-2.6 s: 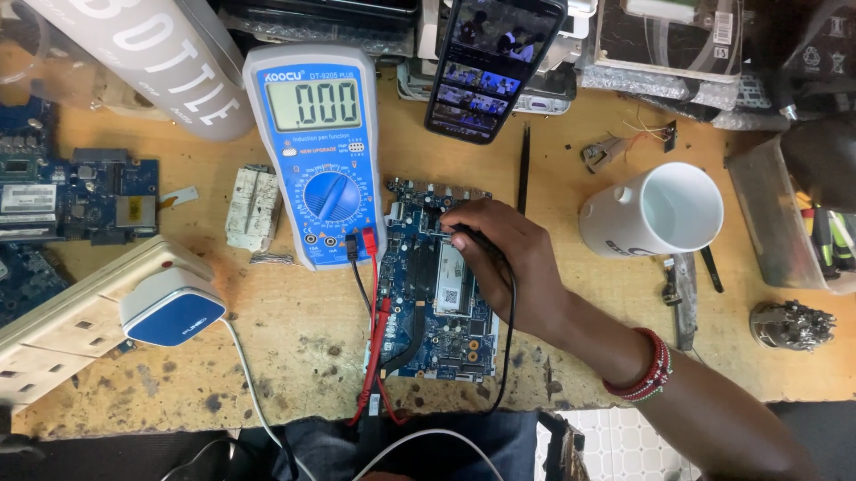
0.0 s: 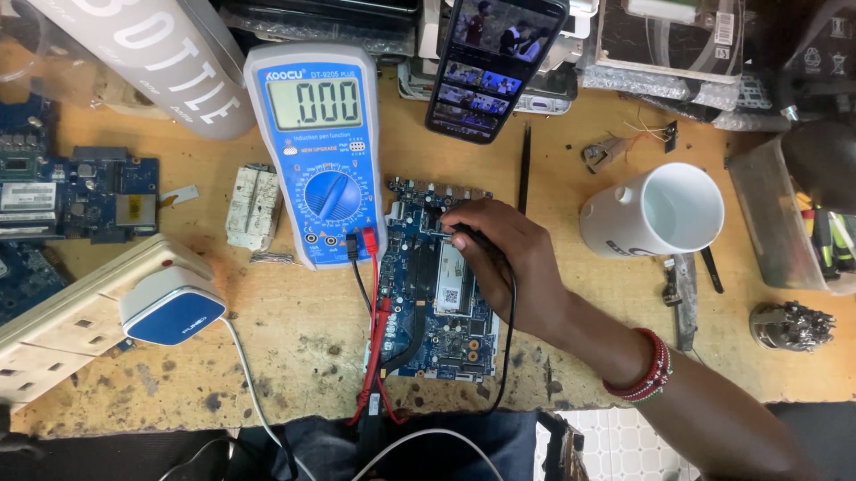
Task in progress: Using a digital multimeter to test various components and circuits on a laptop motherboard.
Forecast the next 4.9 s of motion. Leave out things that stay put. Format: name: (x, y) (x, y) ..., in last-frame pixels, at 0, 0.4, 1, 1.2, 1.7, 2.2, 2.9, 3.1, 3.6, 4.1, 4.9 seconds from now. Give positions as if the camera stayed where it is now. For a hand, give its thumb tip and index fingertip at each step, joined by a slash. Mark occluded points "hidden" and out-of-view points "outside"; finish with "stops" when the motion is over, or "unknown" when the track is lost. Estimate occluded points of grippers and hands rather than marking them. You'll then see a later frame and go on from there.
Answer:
red multimeter probe: (381, 325) (381, 325) (381, 325) (381, 325) (381, 325) (381, 321) (350, 315) (357, 313) (364, 355) (371, 370) (384, 374)
right hand: (462, 227)/(439, 218) (457, 232)/(438, 223) (454, 245)/(439, 228) (456, 247)/(441, 230) (452, 249)/(437, 229) (451, 250)/(437, 229) (446, 251)/(433, 229) (445, 252)/(434, 229) (449, 248)/(437, 226) stops

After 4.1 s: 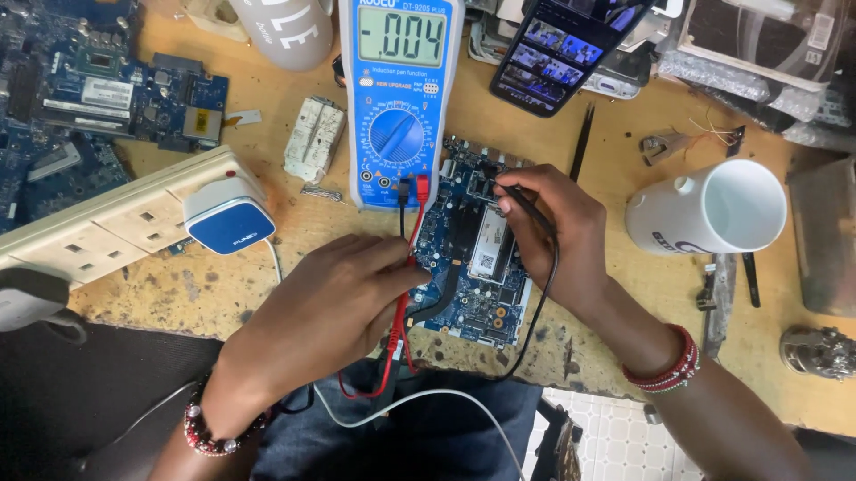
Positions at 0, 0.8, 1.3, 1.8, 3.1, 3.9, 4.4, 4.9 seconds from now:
left hand: (389, 297)/(423, 287) (423, 300)/(430, 270) (424, 298)/(431, 271) (425, 298)/(431, 267) (426, 301)/(435, 260) (425, 299)/(436, 256) stops

